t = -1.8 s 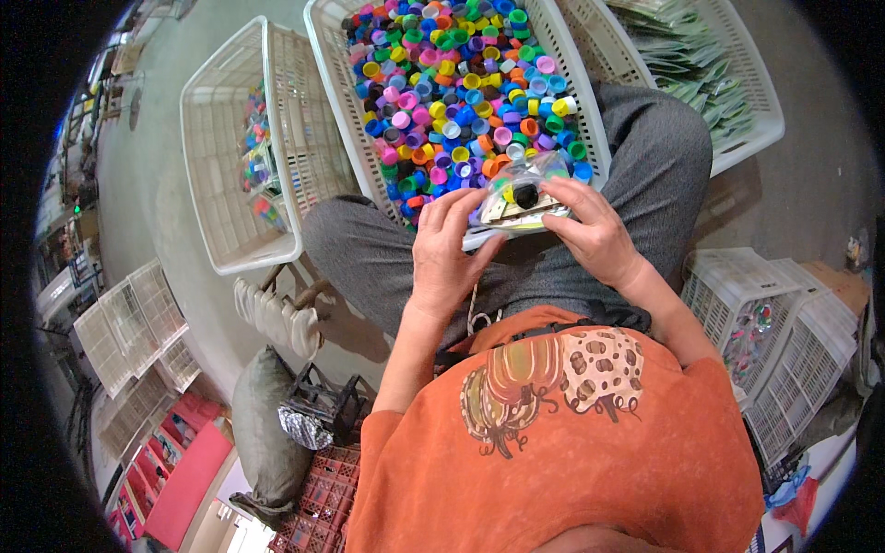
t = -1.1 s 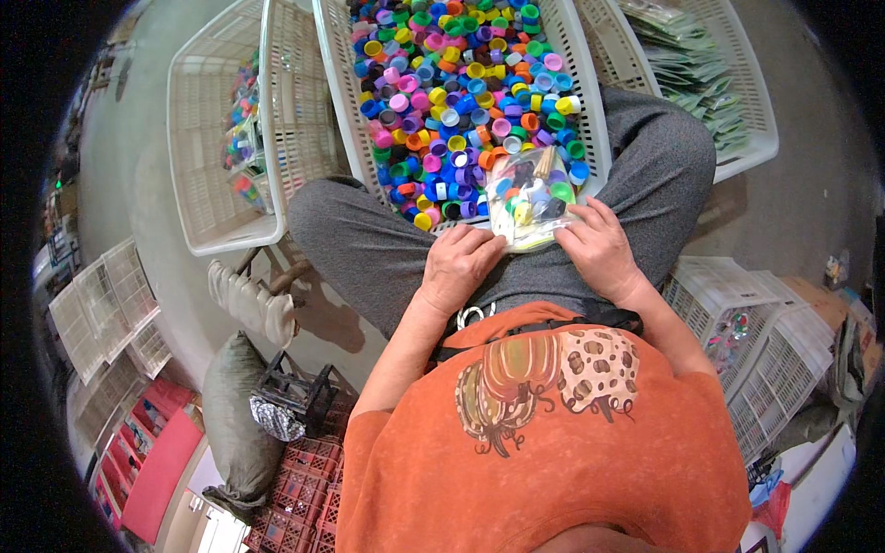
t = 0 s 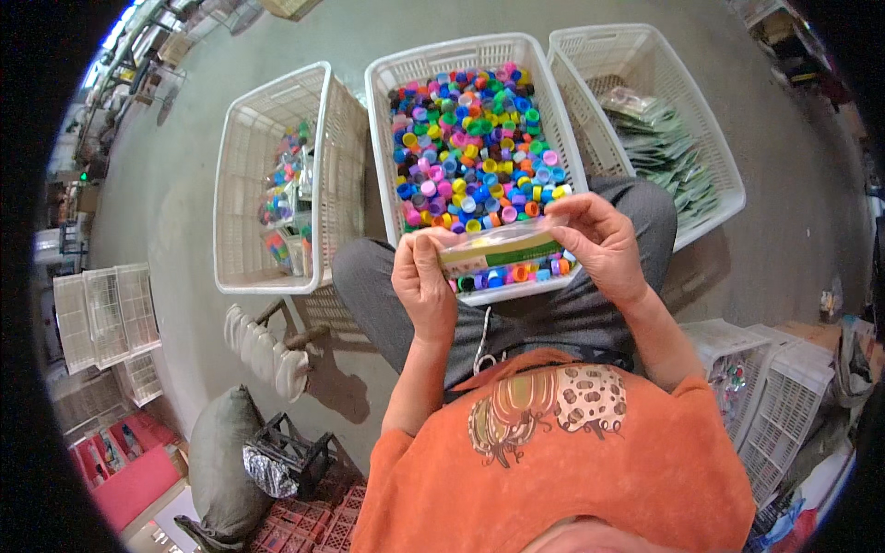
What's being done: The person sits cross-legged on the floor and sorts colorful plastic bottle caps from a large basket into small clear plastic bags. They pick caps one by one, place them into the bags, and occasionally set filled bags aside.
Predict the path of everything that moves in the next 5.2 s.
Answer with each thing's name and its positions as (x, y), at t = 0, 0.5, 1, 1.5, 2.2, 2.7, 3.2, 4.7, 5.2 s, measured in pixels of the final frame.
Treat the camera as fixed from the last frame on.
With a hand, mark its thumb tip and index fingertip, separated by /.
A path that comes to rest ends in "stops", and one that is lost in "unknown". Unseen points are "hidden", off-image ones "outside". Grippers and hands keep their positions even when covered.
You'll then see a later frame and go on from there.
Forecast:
clear plastic kit bag with green card: (501, 249) (502, 247) (540, 252) (569, 245) (297, 170) (289, 150) stops
stack of clear plastic kit bags: (639, 116) (639, 116) (639, 116) (639, 116) (639, 116) (639, 116) (647, 114) (641, 128) (681, 108)
left hand: (421, 240)/(444, 250) (434, 246)/(446, 248) (523, 251)/(517, 246) (499, 303)/(490, 300) (305, 203)/(277, 181) (543, 259)/(546, 231) (545, 303)/(554, 289) (563, 301)/(565, 291) (572, 284)/(566, 281)
right hand: (554, 232)/(551, 214) (543, 228)/(546, 224) (531, 239)/(540, 237) (591, 203)/(593, 211) (492, 273)/(488, 258) (598, 194)/(593, 186) (662, 129)/(666, 139) (678, 140)/(681, 145) (735, 113)/(733, 118)

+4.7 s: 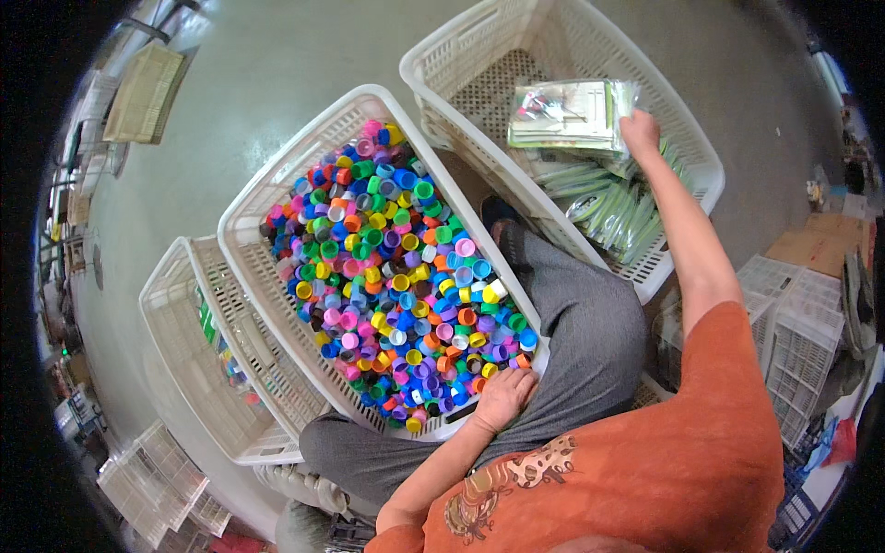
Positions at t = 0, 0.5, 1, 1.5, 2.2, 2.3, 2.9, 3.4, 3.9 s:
stack of clear plastic kit bags: (570, 116) (625, 107) (342, 148) (365, 167) (377, 160) stops
clear plastic kit bag with green card: hidden hidden hidden (304, 183) (334, 210) (349, 236) (494, 385) (497, 388) (497, 398)
left hand: (534, 387)/(533, 376) (539, 361)/(532, 359) (514, 359)/(514, 351) (360, 225)/(303, 203) (328, 260)/(324, 259) (337, 286)/(333, 289) (472, 414)/(461, 378) (490, 412)/(481, 390) (478, 404)/(475, 396)
right hand: (621, 118)/(626, 121) (713, 104)/(708, 107) (416, 97)/(426, 107) (411, 135)/(429, 136) (420, 228)/(424, 222) (412, 240)/(420, 242) (505, 395)/(512, 398) (508, 403)/(507, 411) (514, 445)/(502, 434)

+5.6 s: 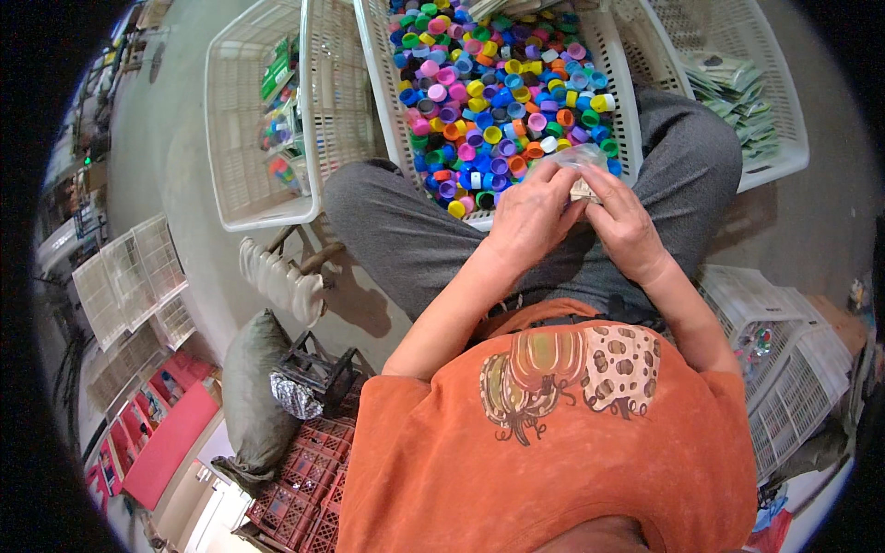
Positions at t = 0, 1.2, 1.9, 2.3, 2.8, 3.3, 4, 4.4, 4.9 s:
blue bottle cap: hidden hidden hidden hidden (526, 149) (569, 172) (558, 176) stops
yellow bottle cap: hidden hidden hidden hidden hidden hidden hidden (530, 149) (589, 190)
left hand: (582, 204)/(578, 179) (462, 161)/(464, 161) (485, 159)/(486, 146) (490, 114)/(476, 106) (510, 142)/(507, 136) (554, 160)/(560, 144) (522, 105)/(514, 99) (512, 154)/(513, 149) (572, 182)/(582, 166)

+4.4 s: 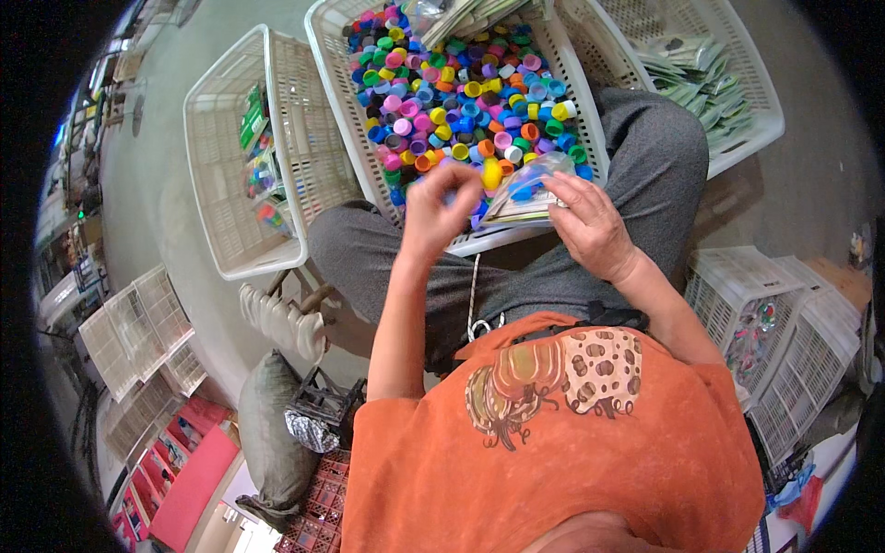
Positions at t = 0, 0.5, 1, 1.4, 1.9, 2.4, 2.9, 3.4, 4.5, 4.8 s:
clear plastic kit bag with green card: (530, 194) (547, 181) (531, 191) (528, 194) (542, 186) (549, 185) (540, 229) stops
blue bottle cap: (523, 194) (520, 193) (518, 193) (516, 194) (519, 210) (522, 225) (525, 240) stops
yellow bottle cap: (491, 174) (554, 204) (553, 199) (553, 194) (552, 189) (558, 207) (562, 224) stops
pink bottle cap: hidden hidden hidden hidden (515, 204) (532, 223) (547, 239) stops
left hand: (474, 183)/(475, 177) (533, 201)/(539, 185) (497, 133)/(492, 128) (493, 124)/(487, 113) (522, 214)/(515, 181) (533, 202)/(542, 181) (423, 158)/(424, 149) (424, 169)/(420, 153) (435, 128)/(449, 127) (420, 133)/(430, 126)
right hand: (560, 223)/(559, 210) (559, 226)/(557, 214) (560, 225)/(559, 213) (560, 226)/(558, 215) (560, 221)/(556, 209) (563, 233)/(557, 220) (584, 275)/(572, 260) stops

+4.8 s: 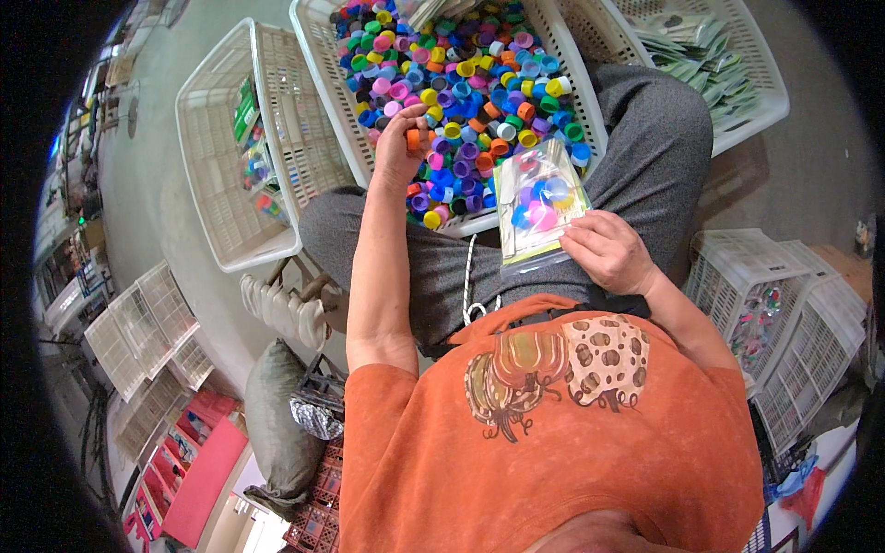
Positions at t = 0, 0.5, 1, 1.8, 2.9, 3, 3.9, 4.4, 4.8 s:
orange bottle cap: (415, 140) (407, 145) (367, 138) (468, 147) hidden hidden hidden hidden hidden
left hand: (414, 112)/(424, 105) (408, 107)/(421, 104) (353, 108)/(369, 92) (461, 127)/(479, 133) (477, 149)/(470, 149) (481, 150)/(473, 149) (409, 100)/(412, 67) (482, 139)/(498, 117) (427, 91)/(412, 79)

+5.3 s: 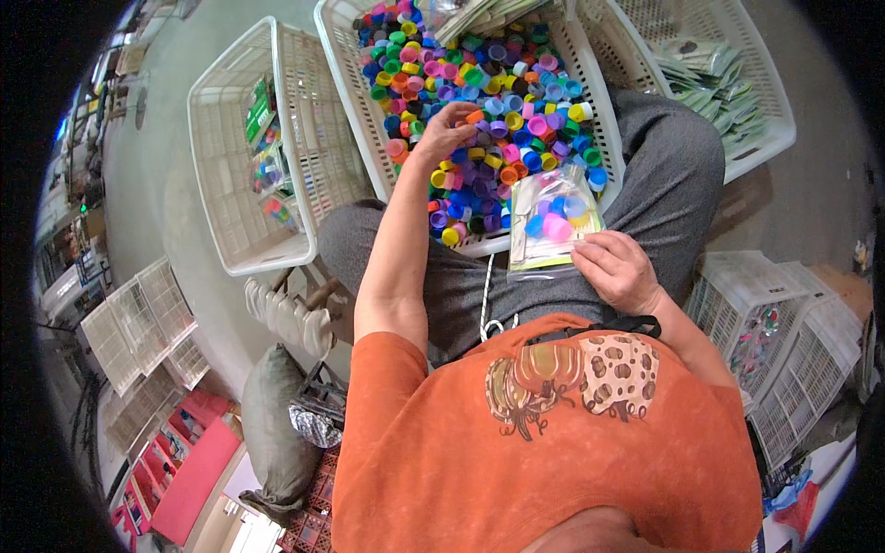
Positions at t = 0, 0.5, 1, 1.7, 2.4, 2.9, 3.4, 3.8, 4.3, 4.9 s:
clear plastic kit bag with green card: (553, 220) (553, 221) (552, 221) (554, 223) (555, 233) (548, 204) (545, 204) (536, 200) (548, 220) (549, 214)
pink bottle cap: (557, 228) (557, 229) (558, 227) (560, 227) (559, 242) (548, 203) (548, 204) (552, 209) stops
orange bottle cap: hidden (471, 153) hidden hidden hidden (567, 234) (559, 230) (552, 227) (546, 224) (544, 222)
left hand: (480, 125)/(478, 107) (480, 116)/(489, 116) (406, 126)/(405, 136) (430, 195)/(430, 188) (466, 202)/(448, 196) (565, 248)/(566, 218) (571, 254)/(605, 229) (581, 250)/(612, 225) (437, 160)/(436, 140) (474, 146)/(464, 125)
right hand: (591, 271)/(581, 253) (592, 273)/(581, 254) (593, 271)/(582, 253) (594, 271)/(583, 253) (595, 283)/(584, 272) (578, 252)/(572, 241) (578, 251)/(577, 221) (578, 253)/(578, 224) (591, 261)/(581, 250) (589, 264)/(580, 249)

